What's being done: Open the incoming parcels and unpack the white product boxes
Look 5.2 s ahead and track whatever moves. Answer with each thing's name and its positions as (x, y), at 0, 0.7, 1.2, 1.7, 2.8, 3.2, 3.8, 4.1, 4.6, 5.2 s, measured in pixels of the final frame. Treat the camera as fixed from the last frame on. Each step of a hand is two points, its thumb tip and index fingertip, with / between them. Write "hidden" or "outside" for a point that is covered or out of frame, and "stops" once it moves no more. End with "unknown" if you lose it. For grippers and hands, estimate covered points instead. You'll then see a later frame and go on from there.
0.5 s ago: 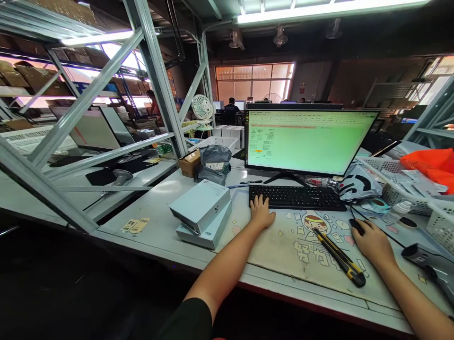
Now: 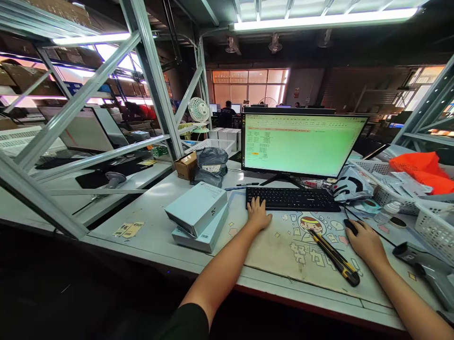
black computer mouse: (353, 229) (352, 227) (353, 227) (355, 228) (355, 228) (360, 229) (360, 230) (362, 230) (365, 233) (365, 233)
right hand: (347, 226)/(349, 220) (346, 225)/(348, 219) (347, 226)/(350, 219) (349, 227)/(352, 218) (351, 227)/(353, 220) (354, 227)/(357, 220) (355, 228)/(357, 221) (350, 224)/(355, 215) (320, 204)/(321, 203) (297, 195)/(299, 193)

